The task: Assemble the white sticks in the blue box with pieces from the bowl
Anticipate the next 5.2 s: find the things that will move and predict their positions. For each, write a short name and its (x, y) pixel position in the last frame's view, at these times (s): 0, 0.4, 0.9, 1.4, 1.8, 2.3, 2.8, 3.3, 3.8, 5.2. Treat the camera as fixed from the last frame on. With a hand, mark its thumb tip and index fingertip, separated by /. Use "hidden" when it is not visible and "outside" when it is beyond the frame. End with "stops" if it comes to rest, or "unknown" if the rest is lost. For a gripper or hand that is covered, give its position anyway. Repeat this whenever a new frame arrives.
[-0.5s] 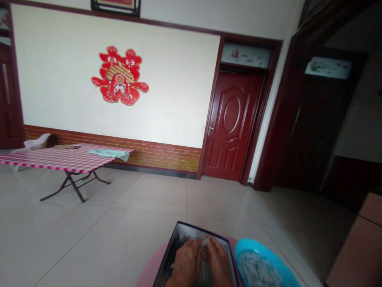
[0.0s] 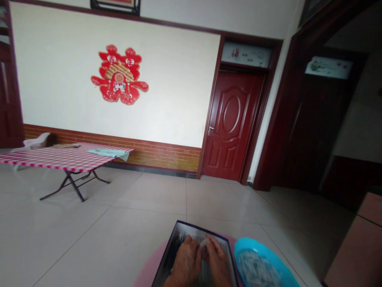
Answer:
translucent white pen barrel: (202, 243) (204, 242) (195, 240) (199, 245) (199, 244) (200, 247) (199, 246) (201, 242) (202, 243) hidden
left hand: (198, 247)/(200, 252) (198, 247)/(200, 249) (193, 244)/(199, 236) (197, 248)/(202, 240) (197, 250)/(203, 244) (198, 251)/(204, 245) (199, 250)/(203, 242) (200, 246)/(204, 243) (200, 248)/(205, 244) (200, 251)/(203, 252)
right hand: (208, 240)/(206, 235) (211, 239)/(208, 234) (221, 243)/(216, 238) outside outside outside (229, 259)/(222, 252) (208, 243)/(207, 237) (207, 244)/(206, 239) (206, 242)/(204, 246)

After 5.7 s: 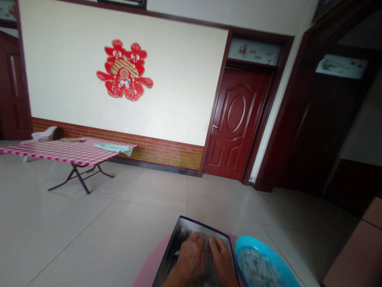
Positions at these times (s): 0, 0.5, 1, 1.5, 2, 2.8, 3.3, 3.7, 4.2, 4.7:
translucent white pen barrel: (178, 253) (178, 252) (179, 246) (178, 247) (178, 247) (181, 240) (181, 237) (186, 224) (194, 236) (191, 226)
left hand: (202, 247)/(205, 248) (201, 247)/(205, 248) (201, 247)/(207, 243) (201, 246)/(207, 245) (202, 246)/(207, 245) (206, 247)/(210, 249) (205, 245)/(209, 247) (202, 237)/(204, 234) (195, 223)/(195, 219) (196, 231)/(190, 219)
right hand: (211, 239)/(208, 240) (211, 240)/(208, 240) (212, 241)/(208, 240) (212, 240)/(208, 240) (211, 240)/(207, 242) (213, 241)/(208, 250) (210, 239)/(205, 249) (220, 237)/(213, 251) (202, 239)/(197, 262) (211, 235)/(209, 247)

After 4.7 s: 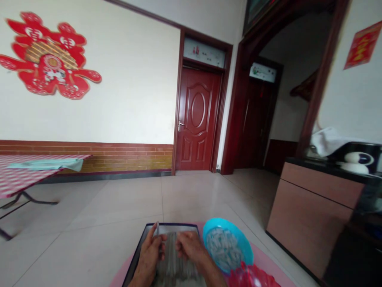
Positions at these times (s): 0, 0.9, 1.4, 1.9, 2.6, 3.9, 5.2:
translucent white pen barrel: (157, 230) (167, 237) (167, 235) (170, 235) (174, 234) (172, 236) hidden
left hand: (162, 234)/(157, 224) (167, 240)/(171, 231) (166, 240)/(171, 229) unknown
right hand: (177, 232)/(176, 245) (217, 243)/(216, 242) (187, 220)/(185, 218) (175, 232)/(177, 227) (177, 230)/(178, 226) (174, 232)/(167, 232) (189, 223)/(186, 222)

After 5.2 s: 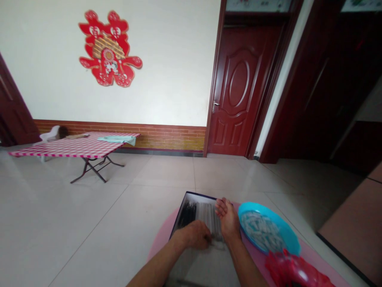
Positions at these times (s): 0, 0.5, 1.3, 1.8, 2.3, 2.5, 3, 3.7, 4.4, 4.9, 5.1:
left hand: (205, 243)/(209, 249) (189, 273)/(195, 277) (189, 247)/(193, 223) (190, 224)/(194, 220) (185, 233)/(192, 222) (189, 233)/(195, 221) (197, 215)/(197, 215) (198, 213)/(199, 215) (198, 207)/(199, 212) (189, 193)/(190, 190) (186, 193)/(183, 185)
right hand: (227, 200)/(222, 199) (221, 200)/(218, 199) (214, 210)/(210, 207) (215, 210)/(210, 206) (213, 212)/(207, 208) (214, 212)/(207, 208) (219, 211)/(214, 206) (206, 220)/(206, 214) (212, 213)/(210, 216) (205, 217)/(200, 215) (199, 228)/(191, 220)

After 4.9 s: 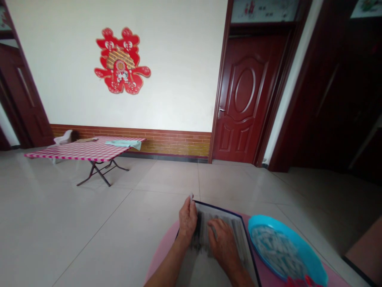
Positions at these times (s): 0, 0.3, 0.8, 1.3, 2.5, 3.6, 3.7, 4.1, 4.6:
translucent white pen barrel: (192, 199) (190, 197) (189, 198) (190, 199) (209, 214) (217, 218) stops
left hand: (194, 201)/(195, 198) (190, 201)/(188, 192) (189, 202)/(189, 194) (190, 202)/(190, 195) (207, 216)/(211, 210) (213, 222)/(217, 213) stops
right hand: (211, 229)/(206, 226) (204, 242)/(195, 232) (192, 241)/(186, 238) unknown

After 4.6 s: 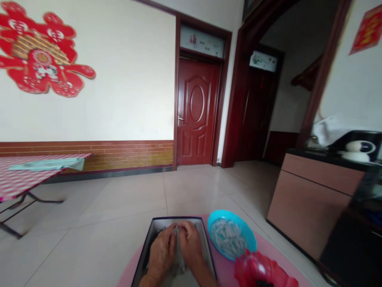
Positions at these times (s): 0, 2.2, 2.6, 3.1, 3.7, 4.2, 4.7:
translucent white pen barrel: (176, 229) (177, 225) (176, 226) (177, 228) (177, 228) (169, 224) (170, 225)
left hand: (174, 233)/(176, 225) (171, 231)/(173, 225) (172, 232)/(174, 225) (173, 233)/(177, 227) (172, 232)/(180, 233) (168, 230)/(174, 219) (168, 229)/(172, 220)
right hand: (183, 227)/(176, 227) (183, 220)/(180, 221) (179, 225)/(177, 223) (179, 227)/(176, 223) (179, 225)/(176, 222) (182, 223)/(180, 221) (215, 219)/(214, 219)

